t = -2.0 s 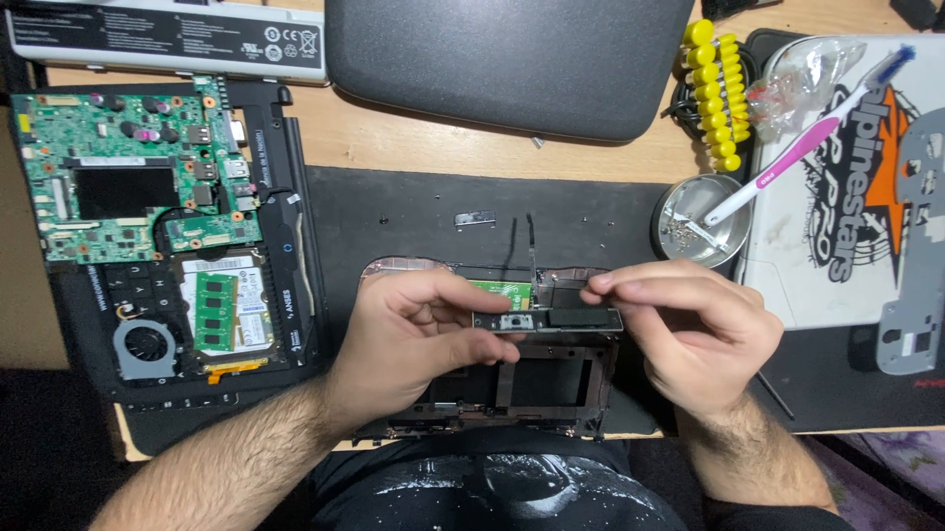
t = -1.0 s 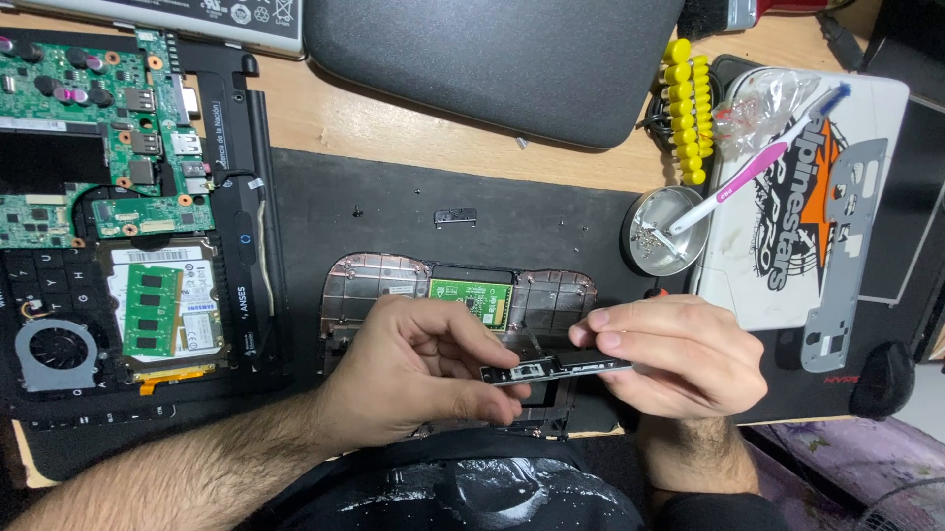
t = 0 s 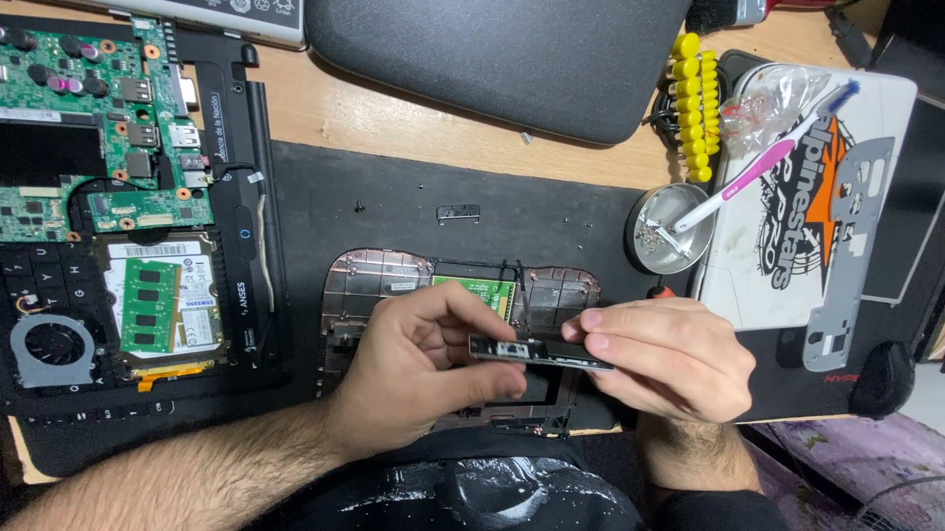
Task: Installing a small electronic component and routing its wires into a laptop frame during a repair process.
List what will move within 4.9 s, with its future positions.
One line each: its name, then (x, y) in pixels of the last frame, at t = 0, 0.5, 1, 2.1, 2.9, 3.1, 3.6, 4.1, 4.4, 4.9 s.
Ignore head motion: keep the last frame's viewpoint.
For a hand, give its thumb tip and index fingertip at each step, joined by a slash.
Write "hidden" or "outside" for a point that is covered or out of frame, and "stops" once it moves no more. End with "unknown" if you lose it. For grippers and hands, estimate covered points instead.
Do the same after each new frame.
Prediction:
narrow black button board with ribbon cable: (540, 353) (525, 336) (529, 343) (535, 347) (536, 360) (535, 361) (533, 359) (534, 370) (535, 364) (539, 359)
tiny white plastic clip: hidden hidden (626, 279) (591, 294) (585, 308) (583, 309) (580, 312) (599, 339) (596, 348) (604, 351)
left hand: (520, 390)/(506, 339) (503, 357)/(493, 321) (507, 363)/(498, 327) (512, 373)/(500, 333) (519, 393)/(492, 363) (519, 397)/(492, 367) (519, 390)/(491, 358) (521, 399)/(495, 369) (519, 394)/(498, 362) (518, 390)/(502, 352)
right hand: (590, 367)/(593, 341) (626, 283)/(624, 289) (616, 280)/(622, 263) (592, 300)/(596, 282) (584, 317)/(590, 292) (583, 317)/(589, 294) (579, 317)/(586, 292) (591, 341)/(616, 340) (599, 359)/(613, 353) (611, 363)/(623, 356)

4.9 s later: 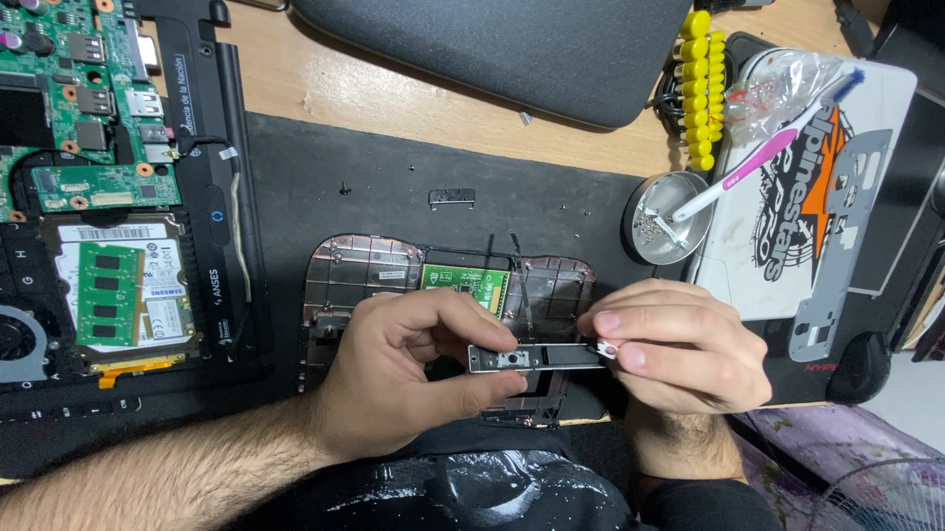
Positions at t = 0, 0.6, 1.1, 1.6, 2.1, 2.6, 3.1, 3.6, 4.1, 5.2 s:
tiny white plastic clip: (607, 350) (618, 353) (611, 355) (609, 355) (610, 354) (610, 355) (611, 353) (628, 353) (629, 359) (618, 349)
right hand: (613, 361)/(627, 355) (609, 359)/(638, 357) (603, 359)/(634, 358) (606, 359)/(632, 360) (606, 357)/(631, 358) (604, 359)/(630, 359) (602, 350)/(633, 354) (622, 355)/(653, 358) (621, 356)/(654, 365) (611, 351)/(642, 351)

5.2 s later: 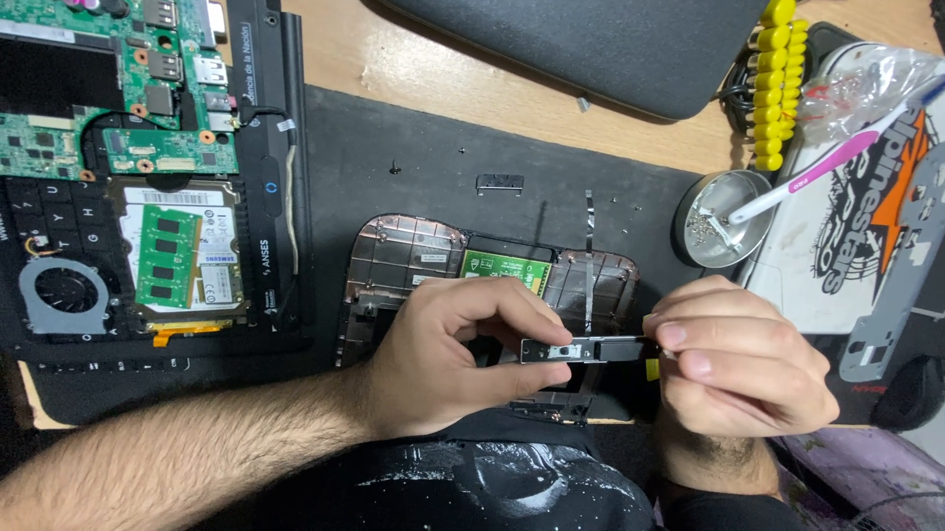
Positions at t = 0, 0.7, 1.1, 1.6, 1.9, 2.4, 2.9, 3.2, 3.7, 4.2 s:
narrow black button board with ribbon cable: (586, 350) (574, 339) (577, 336) (578, 330) (575, 328) (569, 334) stops
tiny white plastic clip: (667, 354) (584, 361) (585, 356) (576, 348) (573, 347) (566, 342) (560, 343) (557, 345) (555, 343) (564, 342)
left hand: (567, 379)/(557, 344) (570, 370)/(555, 344) (569, 366)/(554, 343) (566, 359)/(556, 329) (566, 359)/(555, 330) (569, 364)/(557, 337) (570, 363)/(557, 338) (568, 360)/(559, 339) stops
right hand: (660, 355)/(695, 359) (581, 357)/(597, 358) (577, 366)/(598, 363) (573, 343)/(592, 350) (576, 338)/(591, 342) (571, 337)/(586, 335) (570, 336)/(580, 337) (569, 335)/(578, 339) (569, 335)/(573, 335) (569, 341)/(584, 337)

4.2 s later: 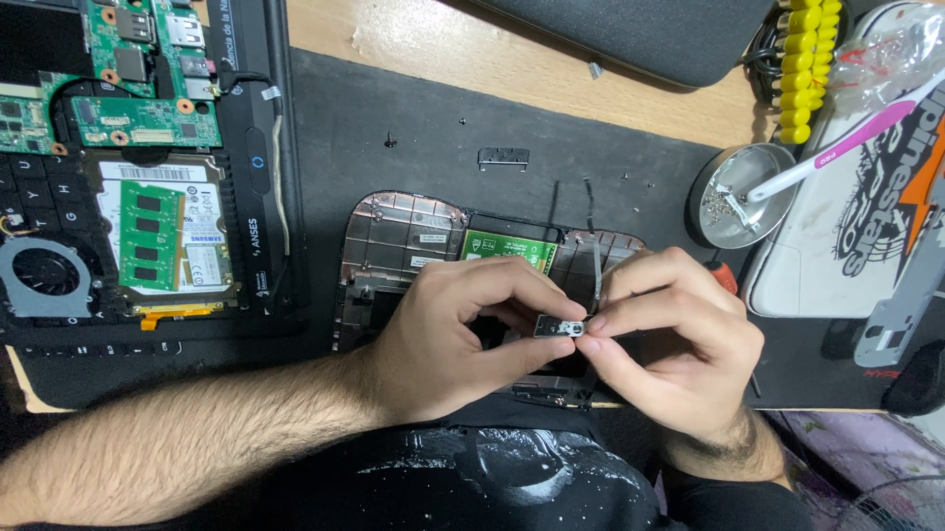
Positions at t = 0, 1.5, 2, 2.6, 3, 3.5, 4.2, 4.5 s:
narrow black button board with ribbon cable: (576, 327) (574, 327) (577, 326) (565, 332) (561, 335) (565, 343) (595, 333) (595, 336)
left hand: (572, 347)/(577, 318) (572, 343)/(570, 324) (569, 347)/(575, 320) (567, 361)/(575, 319) (571, 360)/(571, 321) (570, 366)/(577, 333) (577, 357)/(580, 329) (579, 355)/(581, 329)
right hand: (578, 328)/(594, 324) (580, 330)/(593, 322) (581, 330)/(597, 325) (585, 327)/(596, 319) (576, 328)/(587, 323) (574, 343)/(591, 342) (585, 337)/(621, 339) (582, 341)/(632, 345)

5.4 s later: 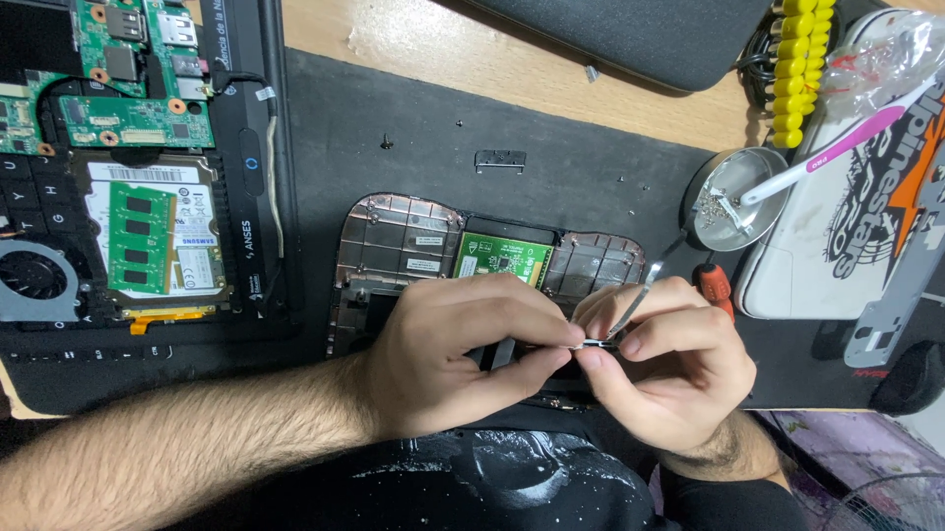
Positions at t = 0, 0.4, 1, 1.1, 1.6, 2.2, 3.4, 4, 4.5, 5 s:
narrow black button board with ribbon cable: (595, 344) (588, 342) (585, 342) (586, 343) (590, 344) (565, 327) (538, 309) (546, 309) (573, 323) (581, 323)
tiny white plastic clip: (588, 345) (582, 344) (578, 342) (579, 343) (578, 345) (563, 330) (537, 314) (548, 313) (562, 321) (567, 321)
left hand: (567, 356)/(575, 340) (571, 350)/(570, 337) (568, 346)/(563, 343) (569, 346)/(564, 345) (569, 351)/(576, 341) (560, 329)/(575, 324) (518, 317)/(539, 310) (526, 314)/(547, 305) (538, 318)/(543, 315) (554, 326)/(542, 324)
right hand: (584, 351)/(635, 350) (587, 352)/(645, 346) (579, 350)/(643, 344) (580, 351)/(642, 342) (587, 351)/(652, 342) (571, 341)/(633, 328) (542, 330)/(622, 321) (563, 333)/(638, 310) (556, 328)/(652, 315) (559, 330)/(658, 319)

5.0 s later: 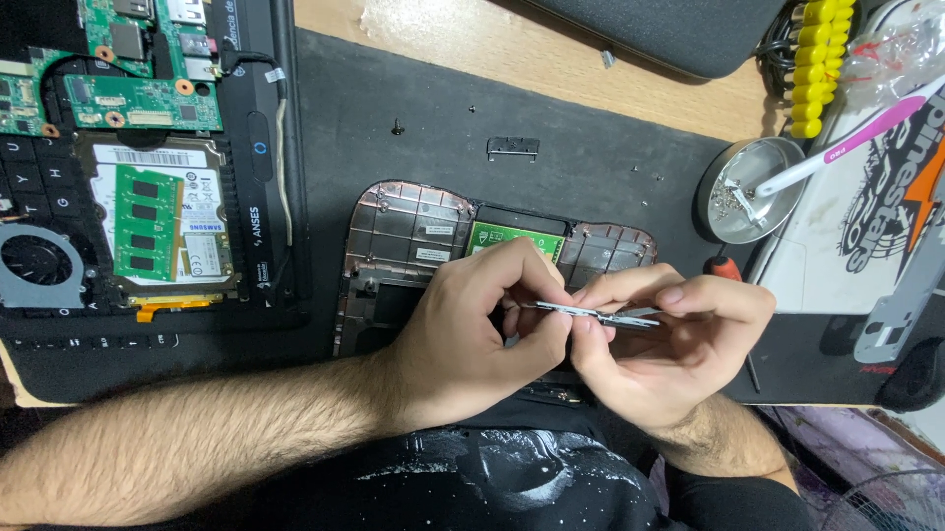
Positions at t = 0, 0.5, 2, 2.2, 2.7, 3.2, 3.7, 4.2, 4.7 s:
narrow black button board with ribbon cable: (596, 314) (597, 319) (573, 310) (574, 310) (575, 311) (577, 312) (577, 306) (574, 305) (570, 296)
left hand: (568, 318)/(556, 315) (572, 322)/(560, 320) (564, 317)/(571, 312) (562, 315)/(569, 314) (566, 315)/(574, 318) (569, 317)/(573, 318) (561, 313)/(571, 310) (560, 310)/(571, 305) (561, 304)/(565, 293)
right hand: (573, 321)/(677, 311) (582, 328)/(674, 305) (576, 315)/(656, 306) (574, 315)/(653, 306) (572, 318)/(659, 311) (574, 323)/(652, 316) (577, 316)/(656, 308) (572, 320)/(653, 303) (574, 318)/(650, 291)

